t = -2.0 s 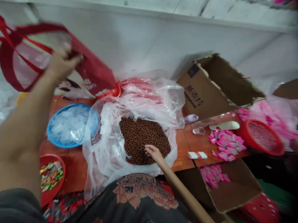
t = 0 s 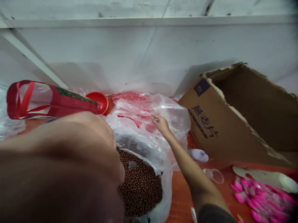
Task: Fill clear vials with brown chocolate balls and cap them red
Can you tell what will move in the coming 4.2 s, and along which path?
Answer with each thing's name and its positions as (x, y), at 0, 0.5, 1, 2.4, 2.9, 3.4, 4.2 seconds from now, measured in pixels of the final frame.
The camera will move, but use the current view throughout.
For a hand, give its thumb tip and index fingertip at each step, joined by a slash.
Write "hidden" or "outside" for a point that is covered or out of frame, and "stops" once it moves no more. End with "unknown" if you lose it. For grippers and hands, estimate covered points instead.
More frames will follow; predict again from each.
clear plastic bag of red caps: (149, 121) (147, 122) (154, 120) (150, 112) stops
handful of red caps: hidden hidden hidden hidden (143, 115) (139, 116) (134, 156)
right hand: (151, 120)/(151, 115) (154, 93)/(153, 93) (171, 85)/(166, 79) unknown

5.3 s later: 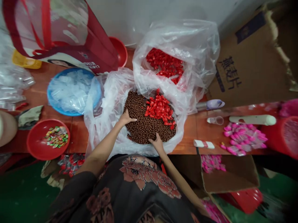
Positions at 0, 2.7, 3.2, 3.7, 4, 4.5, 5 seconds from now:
clear vial: hidden (137, 143) (139, 160) (155, 155) (141, 140) (144, 143) (153, 133)
left hand: (138, 117)/(130, 109) (136, 147)/(132, 141) (141, 163)/(141, 157) (153, 156)/(153, 151) (143, 142)/(142, 135) (145, 143)/(144, 142) (154, 135)/(153, 132)

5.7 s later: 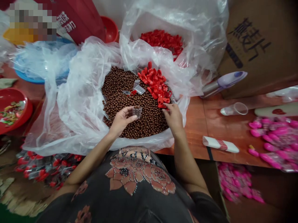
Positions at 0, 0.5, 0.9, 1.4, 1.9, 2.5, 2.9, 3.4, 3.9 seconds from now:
clear vial: (136, 113) (135, 114) (136, 118) (137, 119) (135, 121) (133, 124) (133, 122) (133, 128) (131, 133)
red cap: (162, 106) (160, 105) (154, 109) (147, 112) (139, 116) (137, 121) (137, 119) (135, 120) (130, 125)
red cap: hidden hidden (155, 119) hidden hidden hidden (144, 115) hidden hidden
left hand: (138, 117)/(136, 109) (136, 117)/(137, 111) (137, 120)/(139, 114) (137, 122)/(139, 115) (138, 122)/(140, 116) (136, 125)/(139, 118) (136, 125)/(137, 116) (131, 112)/(138, 114) (131, 118)/(135, 116)
right hand: (163, 110)/(162, 104) (158, 107)/(159, 105) (154, 109)/(151, 106) (148, 113)/(145, 108) (141, 120)/(135, 113) (140, 125)/(133, 117) (141, 119)/(143, 112) (132, 132)/(133, 115) (127, 136)/(129, 123)

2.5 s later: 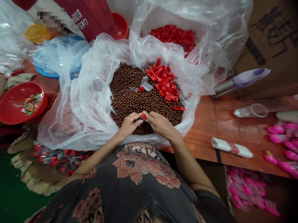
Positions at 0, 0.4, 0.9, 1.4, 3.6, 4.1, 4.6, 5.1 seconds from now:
clear vial: (140, 119) (140, 117) (140, 123) (137, 127) hidden hidden hidden hidden
clear vial: (147, 87) (147, 87) (147, 87) (147, 87) (147, 87) (144, 93) (140, 99) (146, 106)
red cap: (144, 116) (144, 115) (141, 116) (137, 120) hidden hidden hidden hidden
red cap: hidden (151, 111) hidden hidden (118, 128) (157, 110) (166, 110) (168, 117)
left hand: (143, 120)/(146, 113) (143, 120)/(144, 112) (138, 107)/(145, 110) (138, 113)/(142, 112) unknown
right hand: (146, 121)/(140, 113) (148, 115)/(151, 108) (138, 127)/(140, 110) (133, 131)/(136, 118) (120, 129)/(117, 128) (159, 104)/(160, 98) (163, 114)/(168, 102) (164, 117)/(165, 117)

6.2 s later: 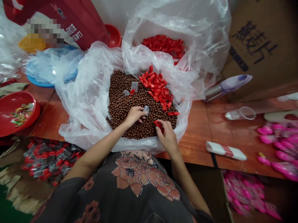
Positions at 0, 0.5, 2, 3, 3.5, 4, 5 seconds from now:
clear vial: (146, 111) (146, 111) (139, 120) (141, 122) (136, 128) (139, 131) (134, 131)
red cap: (157, 124) (161, 118) (149, 114) (144, 116) (138, 121) (139, 121) (133, 124)
left hand: (147, 113)/(147, 112) (148, 113)/(147, 108) (138, 125)/(140, 118) (140, 124)/(140, 119) (136, 114)/(143, 114) (134, 113)/(144, 115) (131, 116)/(134, 115)
right hand: (158, 127)/(156, 121) (161, 121)/(162, 114) (150, 116)/(148, 110) (138, 129)/(139, 114) (135, 133)/(143, 118) (134, 137)/(138, 116) (127, 137)/(131, 120)

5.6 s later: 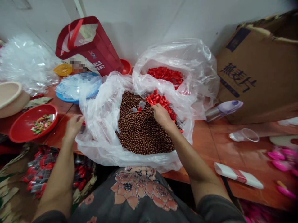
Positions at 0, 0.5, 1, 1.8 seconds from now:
clear vial: (142, 105) (143, 103) (133, 131) (154, 124)
red cap: hidden hidden (169, 129) (165, 139)
left hand: (86, 118)/(85, 119) (141, 106)/(146, 107) (135, 131)/(133, 130) (155, 128)/(152, 124)
right hand: (155, 111)/(150, 110) (160, 123)/(159, 118) (167, 130)/(165, 128) (166, 141)/(163, 135)

